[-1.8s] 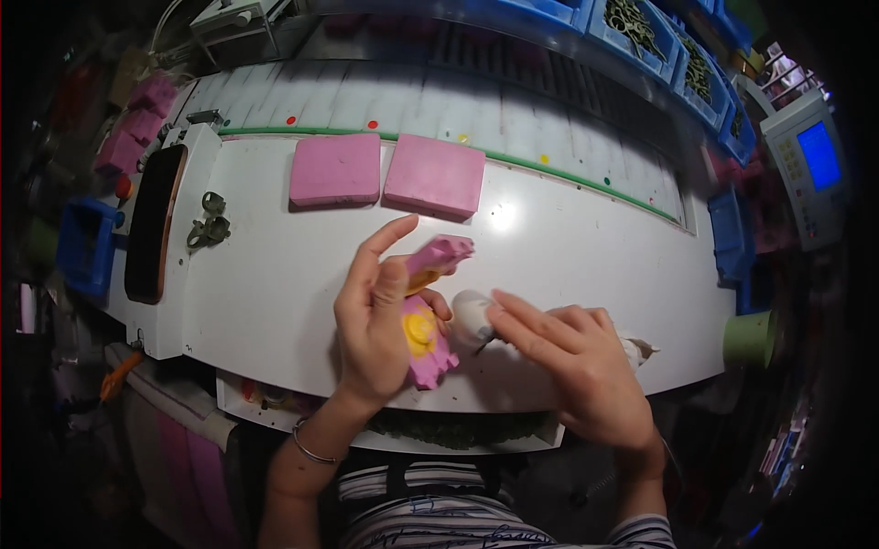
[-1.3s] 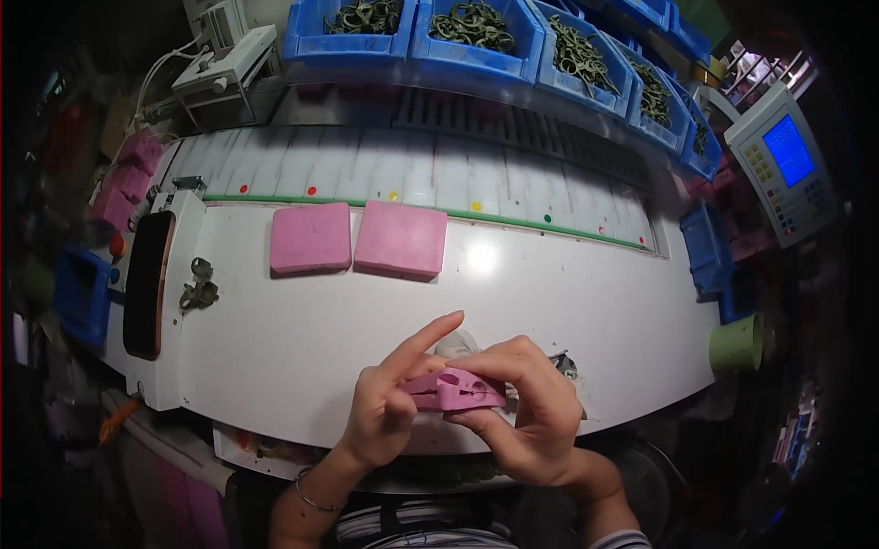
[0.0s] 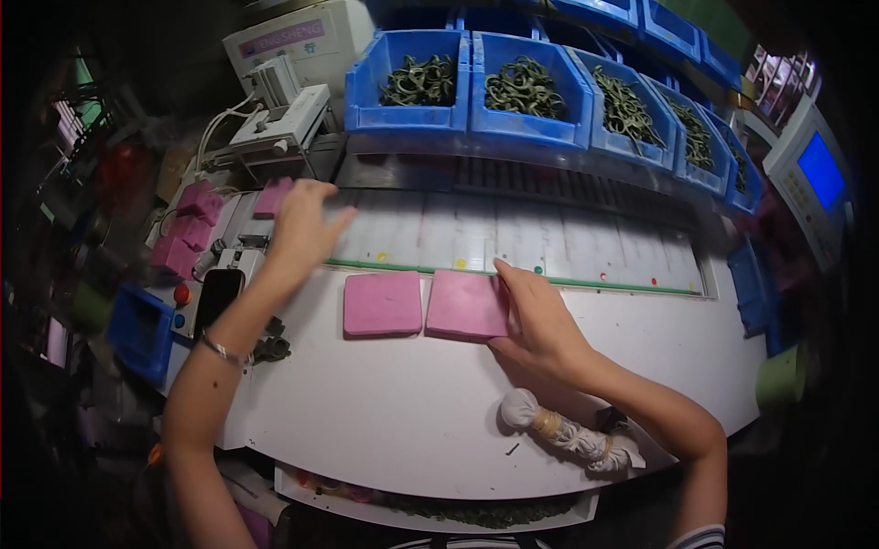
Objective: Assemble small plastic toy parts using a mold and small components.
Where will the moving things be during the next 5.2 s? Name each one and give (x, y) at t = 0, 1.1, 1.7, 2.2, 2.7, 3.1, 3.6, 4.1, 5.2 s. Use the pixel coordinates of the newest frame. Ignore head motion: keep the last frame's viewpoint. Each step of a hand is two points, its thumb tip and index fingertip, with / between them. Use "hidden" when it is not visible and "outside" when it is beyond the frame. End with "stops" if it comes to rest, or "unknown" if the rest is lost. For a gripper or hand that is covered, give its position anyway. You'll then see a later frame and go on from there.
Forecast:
pink rubber mold: (467, 305) (469, 442) (476, 460) (481, 455) (462, 459) (470, 446) (473, 435) (477, 440) (490, 441)
green hammer-shaped molded piece: hidden hidden (480, 462) (457, 462) (465, 448) (483, 455) (476, 457) (490, 460) (513, 464)
left hand: (350, 215)/(330, 191) (490, 492)/(461, 416) (493, 492)/(479, 412) (466, 490)/(449, 411) (444, 448)/(440, 435) (451, 426)/(451, 417) (468, 427)/(447, 410) (478, 427)/(459, 418) (496, 427)/(475, 424)
right hand: (500, 336)/(502, 262) (463, 482)/(476, 405) (481, 497)/(487, 401) (508, 475)/(507, 393) (478, 464)/(476, 433) (475, 469)/(478, 439) (469, 476)/(466, 457) (482, 486)/(481, 468) (511, 463)/(494, 442)

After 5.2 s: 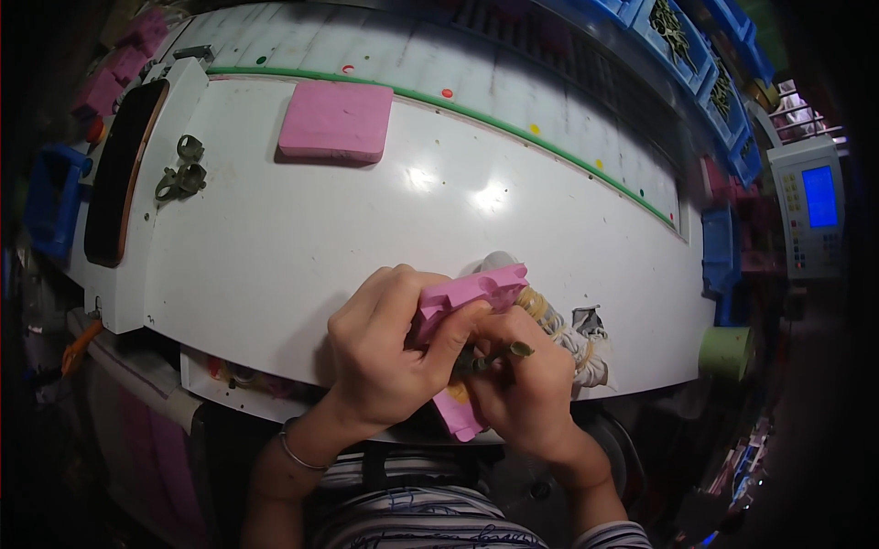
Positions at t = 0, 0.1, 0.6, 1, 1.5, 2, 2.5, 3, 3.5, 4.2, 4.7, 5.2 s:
pink rubber mold: (460, 323) (462, 318) (456, 313) (457, 298) (469, 287) (472, 312) (485, 318) (432, 286) (399, 293) stops
green hammer-shaped molded piece: (483, 360) (482, 359) (484, 363) (474, 368) (476, 364) (478, 360) (479, 356) (548, 380) (502, 341) (479, 349) (475, 354) (481, 363)
left hand: (471, 304)/(443, 295) (474, 303)/(447, 296) (474, 295)/(441, 294) (465, 275)/(431, 284) (478, 276)/(444, 278) (463, 261)/(435, 279) (488, 281)/(452, 286) (408, 259)/(394, 248) (500, 361)/(489, 308) (473, 356)/(473, 321) (471, 357)/(481, 318) (473, 366)/(491, 322)
right hand: (477, 357)/(466, 325) (479, 355)/(469, 323) (466, 353)/(470, 324) (461, 343)/(467, 318) (485, 348)/(472, 297) (478, 337)/(473, 310) (489, 340)/(504, 333) (513, 367)/(525, 338) (494, 370)/(510, 334) (526, 362)/(518, 353) (500, 429)/(487, 419) (498, 410)/(507, 374)

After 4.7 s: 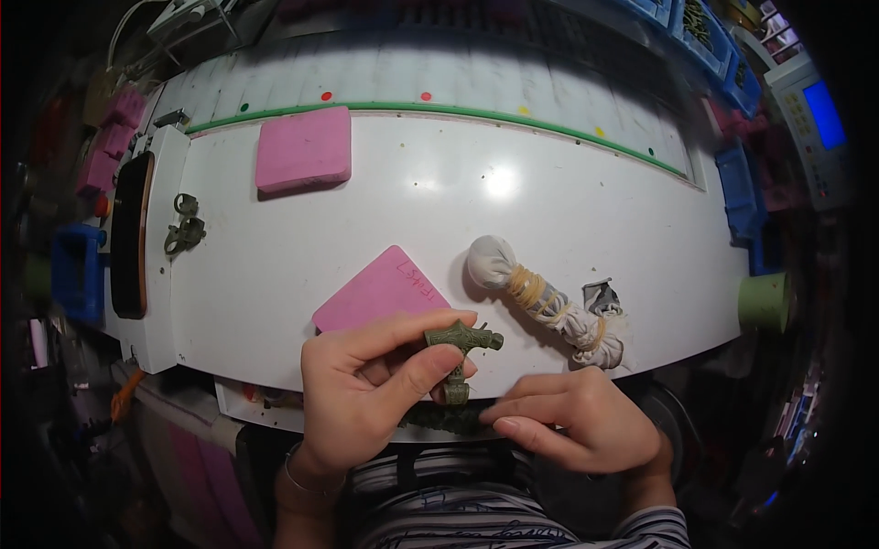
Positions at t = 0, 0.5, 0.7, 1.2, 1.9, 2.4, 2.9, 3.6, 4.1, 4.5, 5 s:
pink rubber mold: (382, 302) (382, 302) (382, 302) (382, 302) (382, 302) (382, 302) (382, 302) (408, 303) (417, 364) (406, 376) (425, 356)
green hammer-shaped molded piece: (459, 351) (461, 360) (464, 360) (463, 356) (490, 359) (494, 359) hidden hidden hidden hidden hidden
left hand: (452, 355)/(463, 313) (453, 364)/(467, 317) (455, 364)/(471, 319) (453, 358)/(473, 322) (475, 393)/(462, 312) (485, 399)/(473, 335) (149, 243)/(157, 224) (422, 330)/(382, 274) (435, 390)/(386, 327) (342, 408)/(356, 318) (428, 341)/(417, 261)
right hand: (505, 424)/(495, 413) (490, 406)/(491, 369) (483, 400)/(485, 371) (511, 380)/(519, 378) (527, 388)/(522, 356) (516, 392)/(523, 366) (508, 344)/(502, 338) (454, 299)/(429, 247) (479, 348)/(472, 306) (465, 367)/(457, 331) (487, 360)/(462, 318)

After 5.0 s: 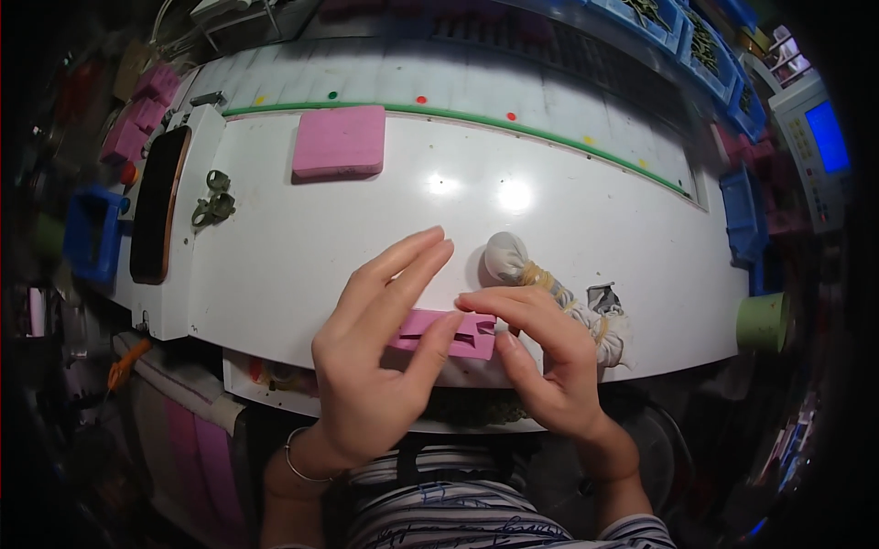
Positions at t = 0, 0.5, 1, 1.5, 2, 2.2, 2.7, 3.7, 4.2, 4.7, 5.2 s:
pink rubber mold: (442, 334) (438, 327) (444, 318) (451, 308) (451, 311) (444, 318) (453, 317) (463, 309) (468, 311) (456, 306) (460, 310)
white cloth powder pouch bound with rubber bands: (556, 294) (556, 294) (556, 292) (529, 274) (516, 274) (530, 261) (537, 292) (548, 358) (526, 362) (532, 349) (599, 315)
left hand: (446, 320)/(443, 244) (439, 372)/(388, 255) (467, 385)/(409, 249) (471, 378)/(397, 230) (472, 382)/(394, 236) (478, 386)/(396, 238) (484, 395)/(413, 242) (472, 383)/(422, 273) (468, 380)/(424, 267) (468, 380)/(414, 253) (474, 403)/(415, 245)
right hand: (497, 345)/(478, 303) (469, 257)/(468, 248) (545, 313)/(526, 244) (489, 323)/(449, 279) (494, 307)/(460, 257) (501, 308)/(461, 254) (518, 325)/(484, 278) (519, 401)/(490, 360) (476, 399)/(452, 365) (495, 395)/(460, 357) (580, 334)/(551, 293)

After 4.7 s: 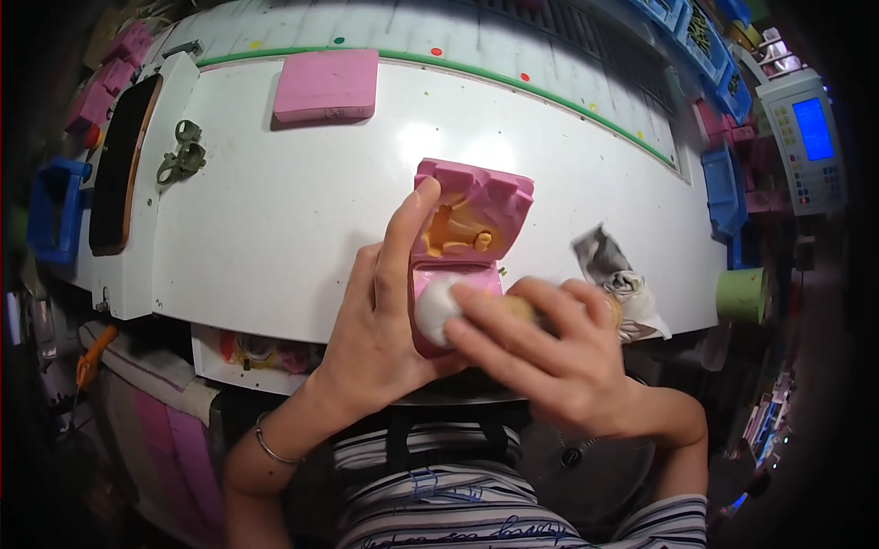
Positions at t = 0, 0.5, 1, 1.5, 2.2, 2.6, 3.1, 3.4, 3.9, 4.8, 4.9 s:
pink rubber mold: (463, 259) (465, 263) (473, 254) (512, 254) (463, 246) (460, 246) (467, 245) (467, 243) (469, 243) (482, 239) (483, 238)
white cloth powder pouch bound with rubber bands: (536, 310) (595, 279) (595, 288) (595, 288) (595, 288) (595, 288) (566, 274) (598, 240) (576, 226) (539, 217) (538, 215)
left hand: (470, 345)/(426, 194) (479, 369)/(424, 187) (445, 304)/(453, 207) (519, 247)/(543, 220) (469, 301)/(487, 193) (459, 298)/(486, 220) (461, 296)/(485, 235) (464, 299)/(493, 244) (460, 295)/(481, 231) (466, 289)/(503, 221) (472, 288)/(510, 224)
right hand: (505, 359)/(470, 317) (581, 295)/(555, 251) (475, 372)/(484, 309) (518, 288)/(515, 266) (506, 172)/(498, 190) (500, 179)/(491, 196) (572, 274)/(562, 212) (557, 246)/(546, 193) (570, 238)/(529, 177) (543, 236)/(530, 143) (544, 235)/(528, 143)

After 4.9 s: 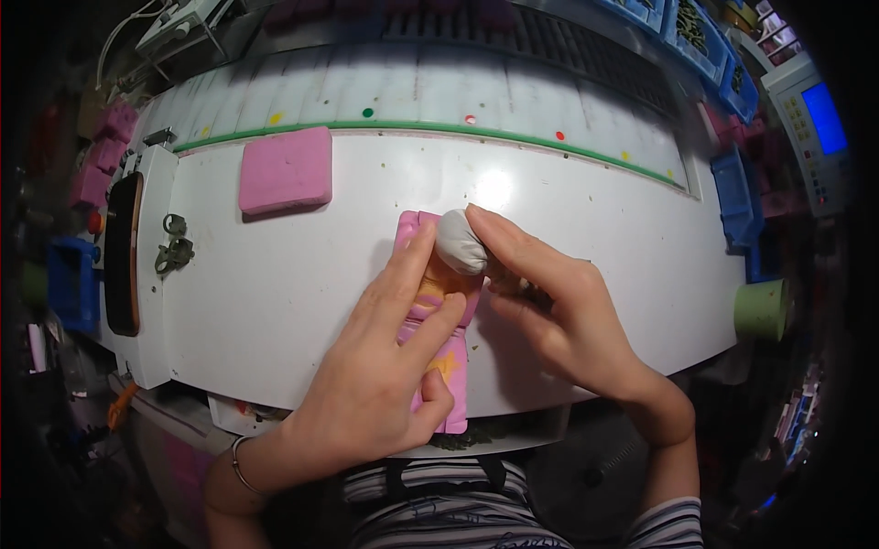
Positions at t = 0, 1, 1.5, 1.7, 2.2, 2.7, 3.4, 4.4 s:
pink rubber mold: (437, 321) (436, 317) (436, 322) (446, 318) (453, 323) (449, 321) (400, 316) (251, 215)
white cloth powder pouch bound with rubber bands: (511, 274) (553, 289) (560, 292) (540, 311) (592, 309) stops
left hand: (430, 369)/(463, 305) (422, 376)/(452, 328) (422, 379)/(445, 329) (430, 374)/(456, 323) (449, 360)/(440, 283) (436, 345)/(420, 297) (369, 325)/(368, 286) (209, 215)/(264, 197)
right hand: (509, 304)/(476, 215) (538, 317)/(491, 262) (534, 331)/(495, 261) (514, 344)/(480, 288) (468, 370)/(511, 251) (476, 339)/(467, 293) (451, 429)/(467, 357) (684, 249)/(692, 216)

